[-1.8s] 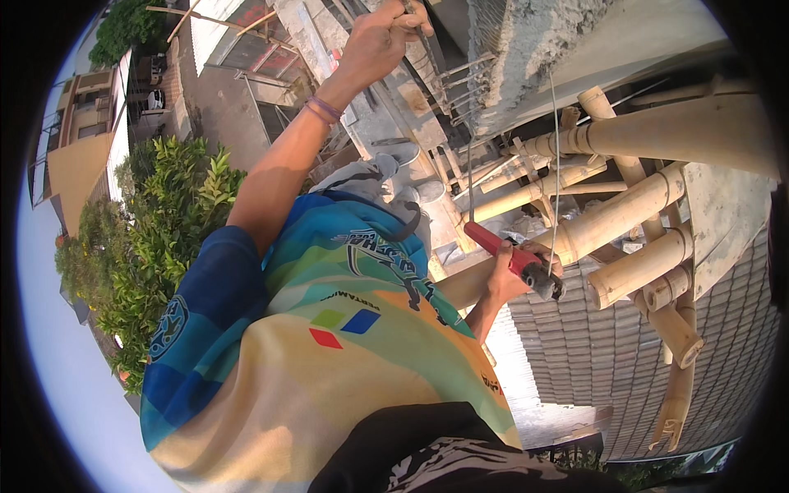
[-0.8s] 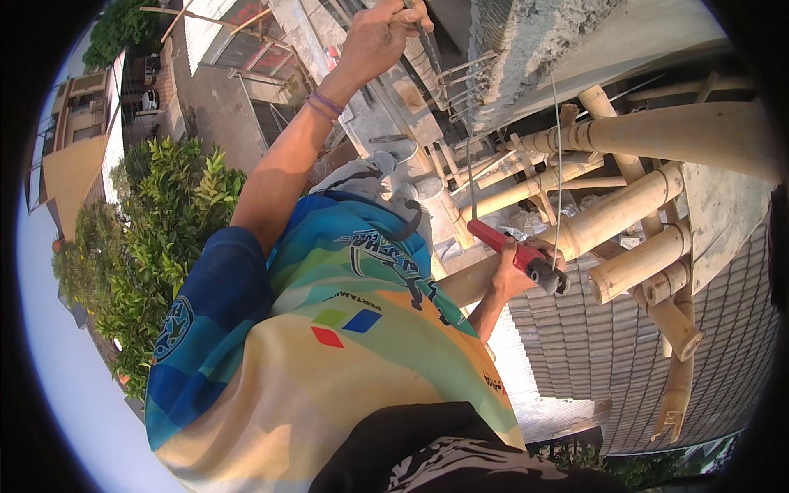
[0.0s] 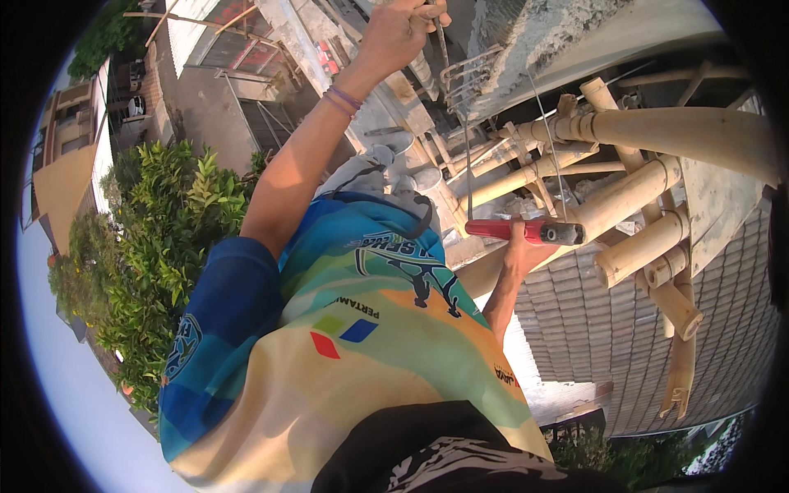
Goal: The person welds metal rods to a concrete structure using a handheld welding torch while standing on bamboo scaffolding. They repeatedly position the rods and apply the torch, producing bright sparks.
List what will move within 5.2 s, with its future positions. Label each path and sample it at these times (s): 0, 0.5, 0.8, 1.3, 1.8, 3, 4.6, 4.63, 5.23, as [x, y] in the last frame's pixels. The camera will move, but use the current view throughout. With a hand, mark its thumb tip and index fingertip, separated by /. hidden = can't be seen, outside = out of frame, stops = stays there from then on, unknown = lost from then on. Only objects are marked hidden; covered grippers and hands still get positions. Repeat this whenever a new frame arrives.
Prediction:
red welding electrode holder: [525, 230] [493, 199] [493, 196] [492, 195] [492, 194] [487, 196] [482, 202] stops
left hand: [428, 9]/[434, 15] outside/[440, 13] [428, 1]/[439, 15] outside/[440, 14] [427, 3]/[439, 14] [427, 5]/[437, 14] [436, 23]/[439, 19] stops
right hand: [514, 215]/[550, 213] [483, 189]/[520, 172] [482, 187]/[517, 173] [480, 184]/[514, 174] [482, 184]/[516, 174] [478, 185]/[511, 176] [470, 192]/[504, 185] stops

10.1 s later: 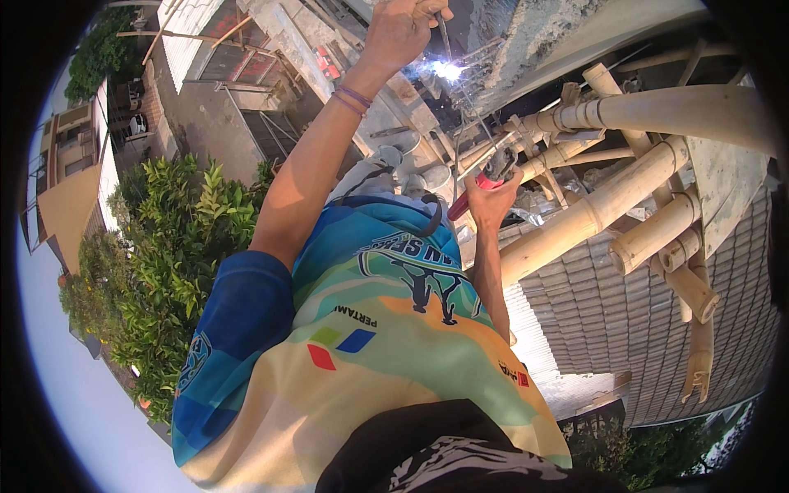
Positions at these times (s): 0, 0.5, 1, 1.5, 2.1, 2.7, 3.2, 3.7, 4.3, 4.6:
red welding electrode holder: [485, 184] [485, 183] [510, 208] [506, 200] [516, 202] [487, 211] [451, 213] [445, 209] [446, 210] [436, 215]
dark metal rod: [443, 26] [442, 26] outside [432, 2] [443, 4] outside [485, 9] [493, 4] [486, 5] outside
left hand: [432, 9]/[433, 3] [427, 5]/[438, 2] [435, 5]/[442, 8] [430, 9]/[441, 4] [439, 11]/[448, 7] [458, 15]/[462, 15] [464, 23]/[468, 24] [465, 22]/[470, 25] [465, 18]/[480, 17] outside
right hand: [470, 173]/[506, 165] [470, 173]/[504, 164] [502, 196]/[532, 190] [496, 186]/[532, 178] [510, 188]/[546, 183] [488, 198]/[519, 209] [451, 200]/[486, 214] [442, 194]/[478, 212] [442, 194]/[474, 211] [430, 198]/[461, 217]

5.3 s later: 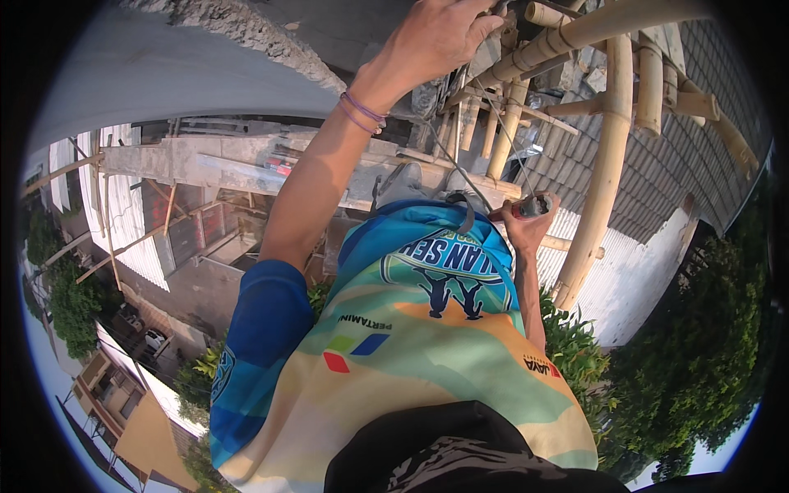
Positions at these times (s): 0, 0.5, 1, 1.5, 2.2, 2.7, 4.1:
red welding electrode holder: [524, 210] [519, 200] [519, 197] [517, 196] [517, 193] stops
dark metal rod: [493, 15] [494, 14] [494, 15] [493, 22] [487, 35] stops
left hand: [495, 19]/[493, 7] [497, 18]/[493, 7] [497, 19]/[490, 11] [497, 21]/[492, 9] [501, 29]/[495, 20] [505, 40]/[497, 28] [496, 28]/[489, 16]
right hand: [505, 205]/[533, 193] [500, 198]/[531, 185] [500, 195]/[531, 181] [498, 194]/[529, 179] stops

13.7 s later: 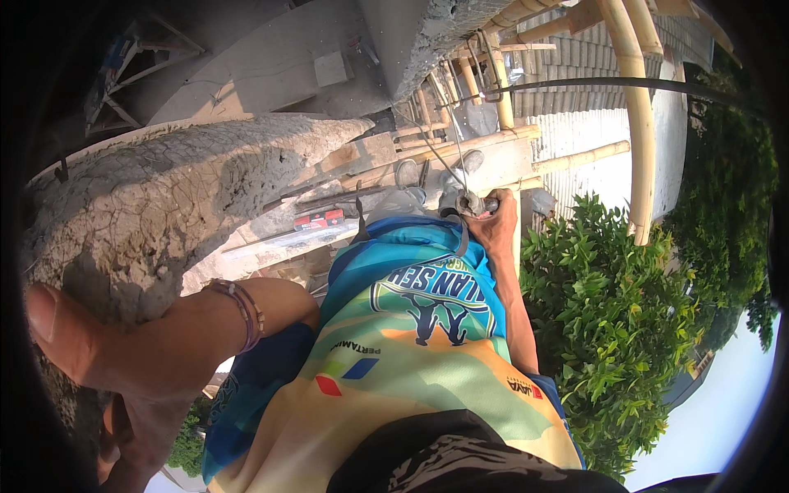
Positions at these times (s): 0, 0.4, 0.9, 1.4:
red welding electrode holder: [476, 206] [485, 207] [491, 211] [494, 207]
right hand: [461, 206]/[491, 194] [468, 208]/[499, 198] [474, 208]/[505, 202] [479, 207]/[506, 200]

